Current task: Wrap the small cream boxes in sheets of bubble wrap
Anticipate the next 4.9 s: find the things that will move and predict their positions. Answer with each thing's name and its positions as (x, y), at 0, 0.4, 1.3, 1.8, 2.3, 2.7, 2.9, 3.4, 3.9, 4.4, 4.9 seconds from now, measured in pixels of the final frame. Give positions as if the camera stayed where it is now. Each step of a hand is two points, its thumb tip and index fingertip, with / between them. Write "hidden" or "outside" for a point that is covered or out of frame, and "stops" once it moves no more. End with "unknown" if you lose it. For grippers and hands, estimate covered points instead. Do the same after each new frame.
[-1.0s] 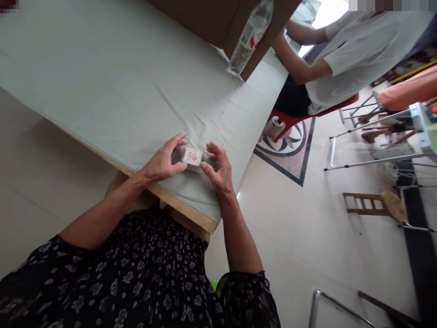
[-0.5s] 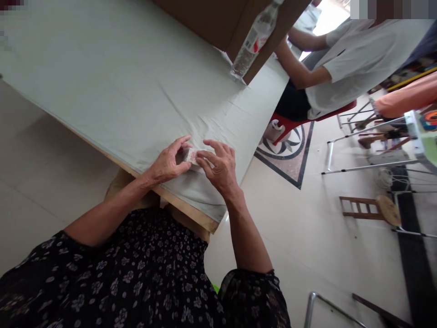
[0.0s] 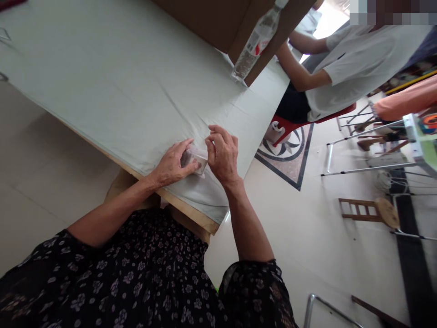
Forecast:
small cream box with red logo: (196, 163) (197, 166) (199, 163) (199, 164) (201, 164) (199, 162) (199, 162) (199, 162) (199, 162) (197, 160) (236, 158)
sheet of bubble wrap: (197, 159) (204, 154) (206, 151) (203, 151) (210, 148) (204, 149) (201, 144) (201, 147) (200, 157) stops
left hand: (199, 165)/(195, 139) (197, 172)/(199, 148) (199, 153)/(199, 145) (194, 157)/(196, 142) (199, 157)/(191, 145) (171, 143)/(169, 146) (166, 140)/(163, 144) (166, 136)/(166, 131) (184, 156)/(185, 138) (183, 176)/(188, 153) (184, 175)/(188, 151)
right hand: (207, 139)/(202, 142) (218, 115)/(213, 119) (216, 131)/(222, 118) (208, 142)/(207, 148) (225, 143)/(220, 149) (227, 147)/(226, 151) (226, 149)/(225, 151) (231, 147)/(235, 142) (207, 178)/(205, 170) (194, 168)/(197, 150) (236, 161)/(246, 150)

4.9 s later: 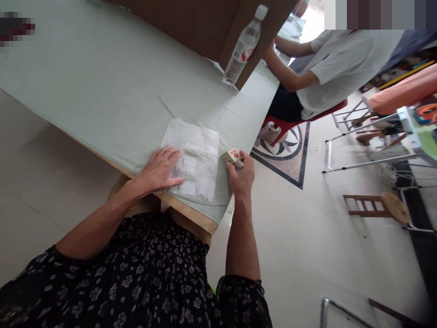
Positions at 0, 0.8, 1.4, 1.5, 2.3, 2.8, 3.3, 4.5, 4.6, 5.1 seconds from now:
small cream box with red logo: (231, 158) (233, 157) (233, 157) (229, 157) (192, 157) (191, 155) (191, 155) (193, 164) stops
sheet of bubble wrap: (190, 159) (189, 160) (191, 154) (189, 153) (189, 153) (189, 153) (189, 153) (196, 149) stops
left hand: (181, 177)/(184, 153) (172, 172)/(175, 153) (185, 167)/(186, 148) (185, 166)/(186, 148) (180, 172)/(181, 148) (180, 172)/(181, 149) (175, 171)/(174, 147) (192, 158)/(184, 159) (193, 159)/(184, 160) (188, 158)/(183, 159)
right hand: (231, 161)/(241, 150) (203, 186)/(206, 174) (204, 163)/(201, 157) (221, 160)/(219, 153) (188, 164)/(187, 147) (189, 163)/(185, 147) (193, 192)/(193, 175) (199, 161)/(202, 166) (201, 162)/(203, 166) (190, 168)/(185, 166)

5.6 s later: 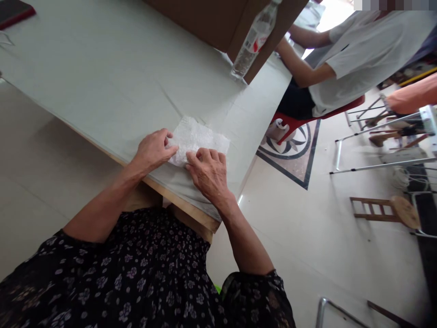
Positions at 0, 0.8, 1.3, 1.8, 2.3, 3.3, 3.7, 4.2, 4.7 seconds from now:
sheet of bubble wrap: (198, 144) (201, 139) (207, 141) (210, 152) (210, 153) (205, 151) (204, 150) (203, 152) (205, 148)
left hand: (175, 147)/(172, 138) (182, 149)/(174, 150) (188, 157)/(192, 160) (193, 159)/(197, 157) (197, 165)/(198, 164) (197, 168)/(201, 167) (200, 165)/(200, 155) (198, 166)/(204, 156) (199, 166)/(210, 164)
right hand: (188, 163)/(187, 157) (186, 162)/(188, 156) (191, 164)/(192, 149) (222, 170)/(229, 160) (211, 162)/(227, 150) (204, 157)/(215, 142) (206, 170)/(206, 144) (219, 157)/(219, 140) (203, 143)/(212, 136)

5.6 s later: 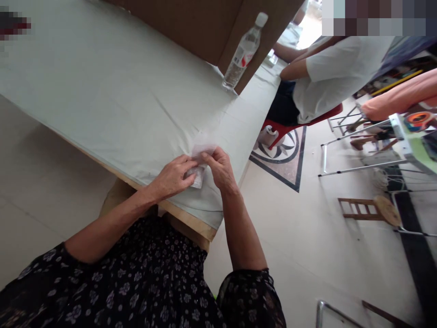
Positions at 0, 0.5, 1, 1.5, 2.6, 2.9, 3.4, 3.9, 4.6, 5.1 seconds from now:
small cream box with red logo: hidden (191, 171) (194, 177) (193, 173) (189, 175) (189, 178) (188, 172) (186, 167) (186, 163) (190, 164)
sheet of bubble wrap: (201, 163) (198, 165) (195, 176) (194, 172) (190, 170) (189, 173) (188, 169) (187, 166) (187, 163) (191, 164)
left hand: (192, 174)/(201, 168) (191, 173)/(194, 147) (191, 174)/(188, 170) (182, 180)/(194, 163) (191, 173)/(194, 165) (189, 173)/(193, 165) (190, 162)/(191, 161) (187, 154)/(189, 160) (181, 172)/(185, 148) (180, 168)/(185, 141)
right hand: (200, 151)/(199, 152) (200, 161)/(200, 163) (198, 177)/(196, 176) (194, 176)/(197, 170) (188, 176)/(191, 160) (197, 161)/(193, 160) (189, 152)/(190, 154) (187, 170)/(182, 165) (181, 176)/(189, 142) (197, 165)/(201, 148)

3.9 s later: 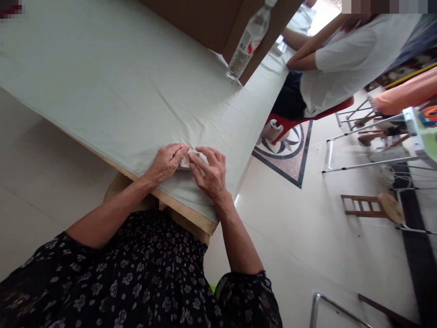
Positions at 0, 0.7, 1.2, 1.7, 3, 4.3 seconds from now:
sheet of bubble wrap: (188, 159) (189, 157) (193, 158) (194, 158) (191, 158) (204, 149)
left hand: (189, 148)/(191, 154) (182, 166)/(187, 141) (182, 162)/(187, 134) (184, 167)/(191, 139) (187, 163)/(191, 139) (188, 170)/(196, 150)
right hand: (189, 163)/(183, 158) (182, 170)/(191, 135) (199, 159)/(204, 141) (192, 165)/(204, 141) (196, 158)/(193, 157) (216, 103)/(215, 111)

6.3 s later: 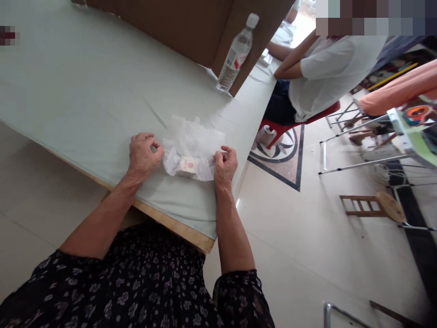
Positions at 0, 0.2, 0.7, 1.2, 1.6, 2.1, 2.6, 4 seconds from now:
small cream box with red logo: (188, 167) (188, 167) (188, 167) (188, 167) (234, 159) stops
sheet of bubble wrap: (193, 150) (191, 153) (189, 154) (189, 159) (187, 167) stops
left hand: (158, 147)/(157, 149) (154, 146)/(155, 142) (172, 156)/(165, 136) (171, 171)/(175, 161) (165, 186)/(171, 175) (178, 182)/(184, 165) (169, 189)/(173, 159) (167, 181)/(171, 172)
right hand: (218, 152)/(220, 148) (221, 151)/(225, 147) (198, 184)/(193, 176) (191, 176)/(194, 157) (228, 163)/(240, 151) (193, 180)/(198, 162) (195, 191)/(205, 171) (227, 163)/(235, 153)

